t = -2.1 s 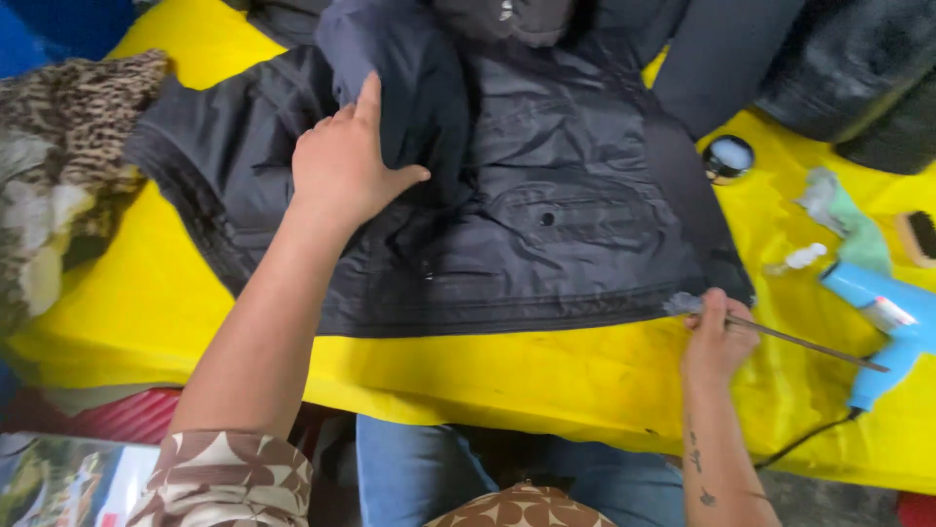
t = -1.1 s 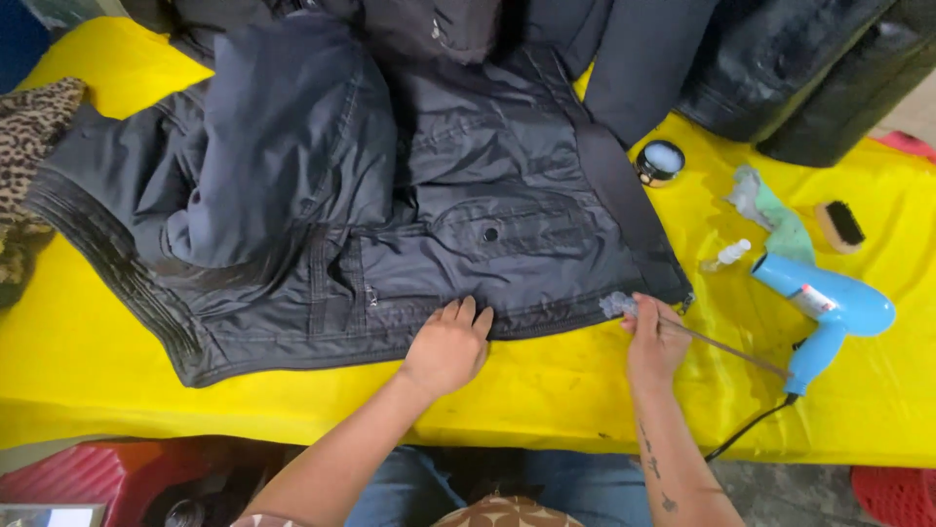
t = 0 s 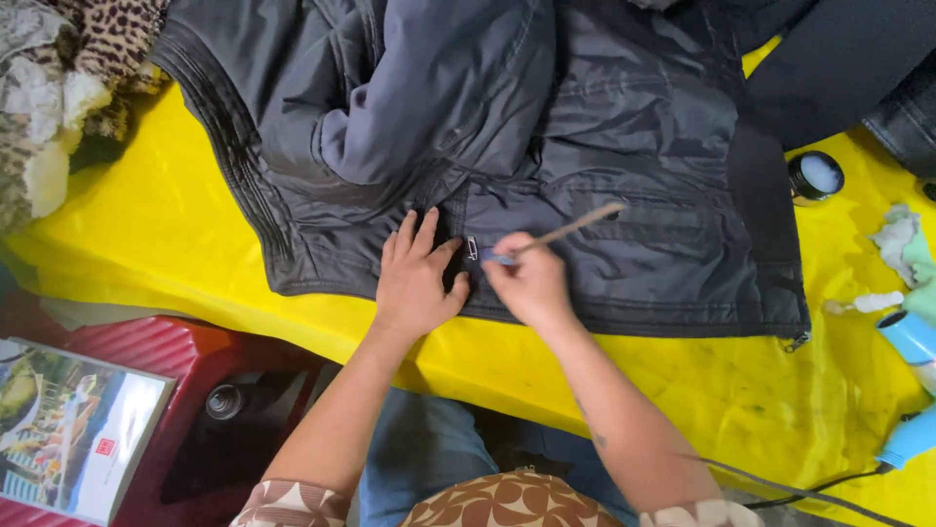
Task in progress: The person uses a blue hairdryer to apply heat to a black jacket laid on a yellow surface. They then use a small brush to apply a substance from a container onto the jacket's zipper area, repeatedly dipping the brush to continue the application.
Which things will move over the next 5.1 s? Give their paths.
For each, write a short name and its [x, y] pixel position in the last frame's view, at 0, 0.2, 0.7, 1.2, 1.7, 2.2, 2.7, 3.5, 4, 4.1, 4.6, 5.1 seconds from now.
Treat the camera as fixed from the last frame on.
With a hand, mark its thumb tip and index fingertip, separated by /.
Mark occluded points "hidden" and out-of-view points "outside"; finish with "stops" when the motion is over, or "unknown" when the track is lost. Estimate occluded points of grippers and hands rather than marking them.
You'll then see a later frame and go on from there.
thin stick brush with blue-grey tip: [553, 236] [626, 232] [645, 245] [644, 244] [587, 221] [496, 215] [488, 211] [503, 225] [532, 250] [531, 252] [525, 260] [518, 255]
left hand: [465, 277]/[459, 242] [469, 272]/[462, 242] [484, 265]/[483, 256] [495, 253]/[494, 252] [465, 280]/[461, 268] [461, 281]/[449, 279] [464, 279]/[457, 266] [471, 288]/[462, 252] [399, 274]/[362, 242] [346, 251]/[281, 218] [267, 242]/[234, 216] [478, 280]/[478, 274]
right hand: [488, 262]/[497, 250] [542, 256]/[553, 247] [565, 252]/[573, 245] [569, 251]/[572, 244] [552, 247]/[541, 258] [476, 269]/[480, 261] [475, 264]/[475, 257] [490, 271]/[490, 270] [517, 291]/[521, 283] [516, 289]/[518, 283] [509, 296]/[512, 289] [506, 306]/[514, 296]

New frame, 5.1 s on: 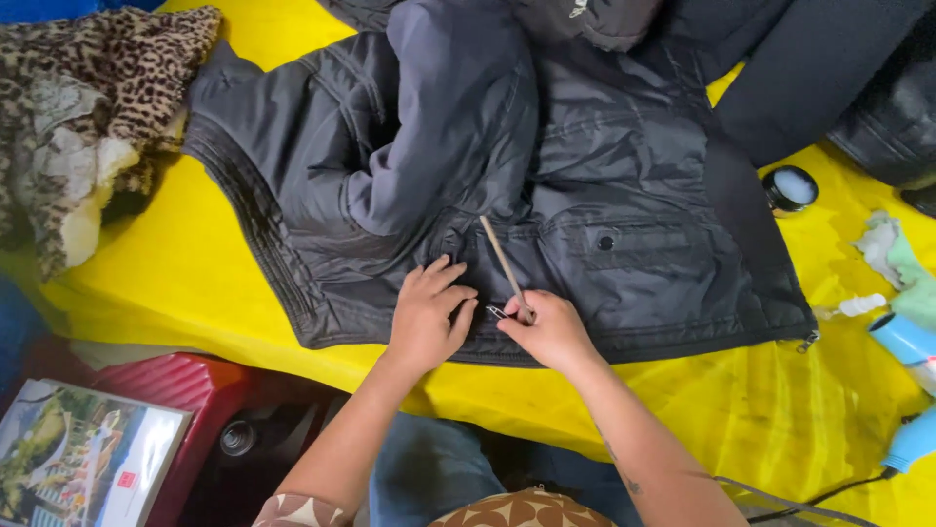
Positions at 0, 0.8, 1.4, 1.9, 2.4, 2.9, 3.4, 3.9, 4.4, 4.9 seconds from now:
thin stick brush with blue-grey tip: [510, 278] [513, 270] [503, 268] [494, 271] [504, 272] [564, 284] [585, 269] [582, 271] [560, 270] [583, 270]
left hand: [473, 302]/[473, 297] [478, 324]/[487, 303] [494, 305]/[490, 310] [491, 326]/[478, 290] [491, 328]/[476, 289] [490, 328]/[478, 291] [542, 329]/[542, 305] [540, 305]/[545, 303] [528, 314]/[534, 317] [481, 307]/[484, 302]
right hand: [502, 326]/[509, 316] [504, 306]/[505, 299] [488, 304]/[498, 303] [478, 309]/[494, 317] [495, 306]/[504, 319] [544, 314]/[552, 319] [561, 278]/[557, 285] [557, 288]/[556, 294] [539, 305]/[553, 297] [561, 288]/[565, 298]

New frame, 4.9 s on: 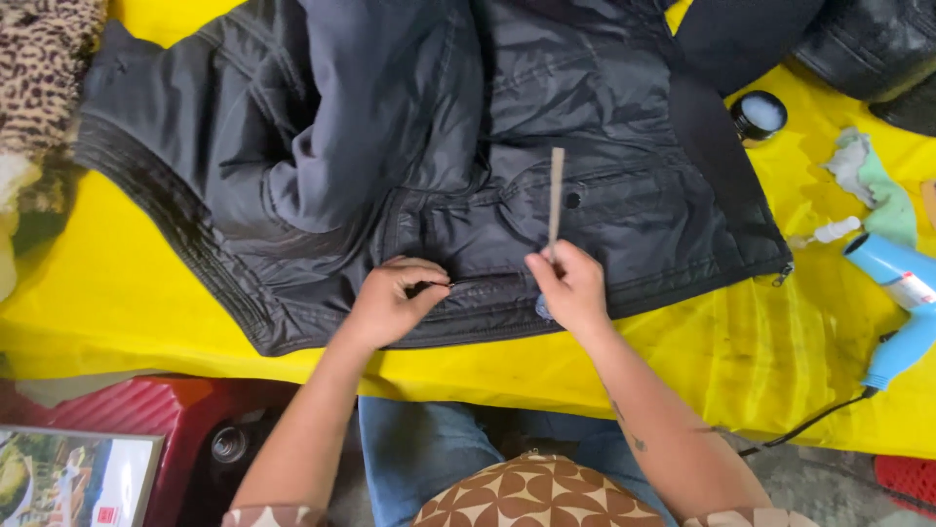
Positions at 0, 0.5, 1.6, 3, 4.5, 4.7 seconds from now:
thin stick brush with blue-grey tip: [553, 231] [483, 230] [520, 258] [517, 274] [478, 205] [478, 277]
left hand: [449, 287]/[451, 281] [451, 291]/[452, 281] [450, 292]/[454, 280] [446, 322]/[418, 258] [450, 319]/[419, 251] [451, 319]/[420, 251]
right hand: [533, 254]/[538, 263] [449, 267]/[467, 267] [507, 283]/[508, 270] [474, 303]/[474, 288] [437, 250]/[439, 242] [440, 288]/[442, 284]

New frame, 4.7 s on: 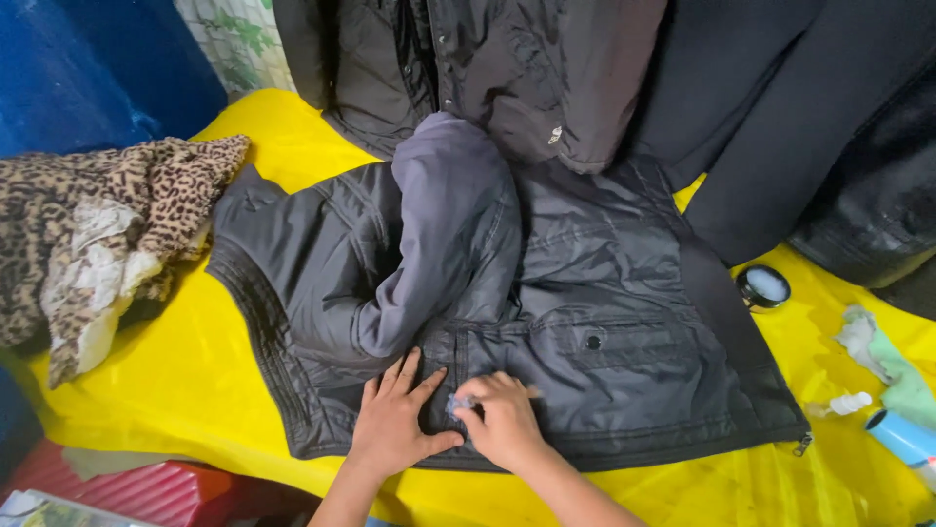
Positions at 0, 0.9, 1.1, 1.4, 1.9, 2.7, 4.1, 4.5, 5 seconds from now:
thin stick brush with blue-grey tip: [493, 398] [491, 334] [535, 361] [484, 343] [495, 367] [487, 341] [529, 365] [488, 333] [482, 352]
right hand: [457, 404]/[459, 400] [466, 346]/[466, 342] [468, 381]/[470, 379] [463, 353]/[466, 351] [459, 380]/[464, 377] [461, 358]/[464, 354] [470, 378]/[472, 372] [457, 358]/[462, 351] [451, 377]/[459, 367]

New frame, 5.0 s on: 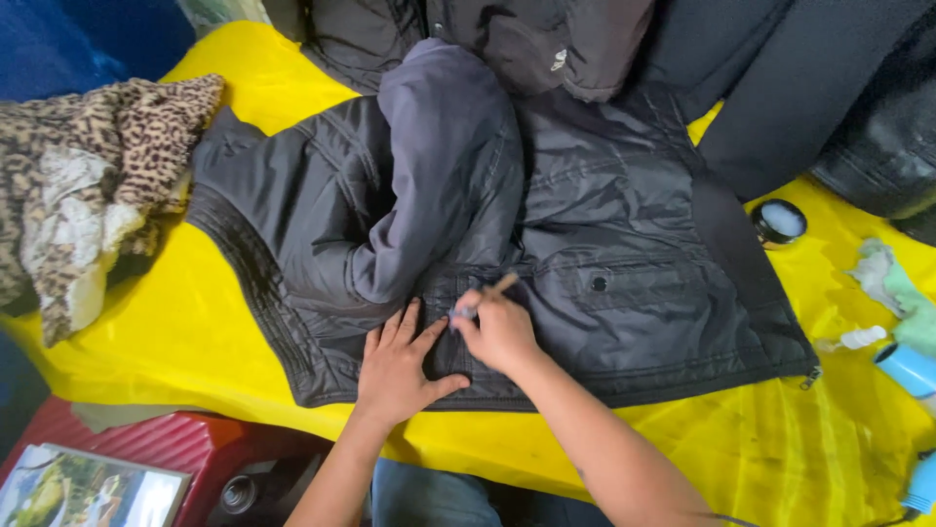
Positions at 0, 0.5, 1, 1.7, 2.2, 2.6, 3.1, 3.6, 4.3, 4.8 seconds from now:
thin stick brush with blue-grey tip: [484, 297] [504, 301] [513, 320] [497, 277] [514, 311] [499, 297] [477, 278] [488, 277] [523, 308] [505, 319]
left hand: [468, 384]/[446, 322] [470, 386]/[447, 322] [470, 387]/[448, 324] [471, 386]/[448, 323] [471, 388]/[448, 324] [471, 386]/[447, 324] [472, 381]/[448, 319] [473, 379]/[449, 317] [467, 372]/[447, 319] [445, 325]/[448, 300]
right hand: [454, 323]/[461, 313] [460, 329]/[463, 320] [467, 332]/[468, 321] [460, 318]/[465, 310] [468, 329]/[468, 320] [463, 304]/[464, 295] [461, 296]/[465, 292] [464, 298]/[468, 295] [472, 319]/[476, 311] [469, 311]/[467, 304]

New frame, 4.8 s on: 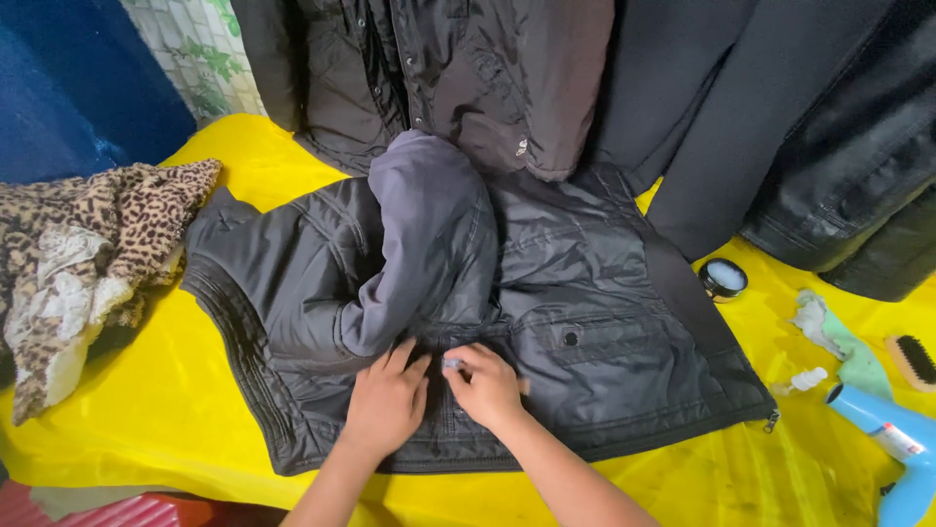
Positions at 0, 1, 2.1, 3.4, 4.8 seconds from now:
thin stick brush with blue-grey tip: [484, 375] [461, 353] [454, 335] [489, 328] [542, 339]
right hand: [450, 368]/[448, 362] [436, 355]/[438, 356] [436, 356]/[437, 352] [481, 344]/[484, 339] [476, 363]/[478, 362]

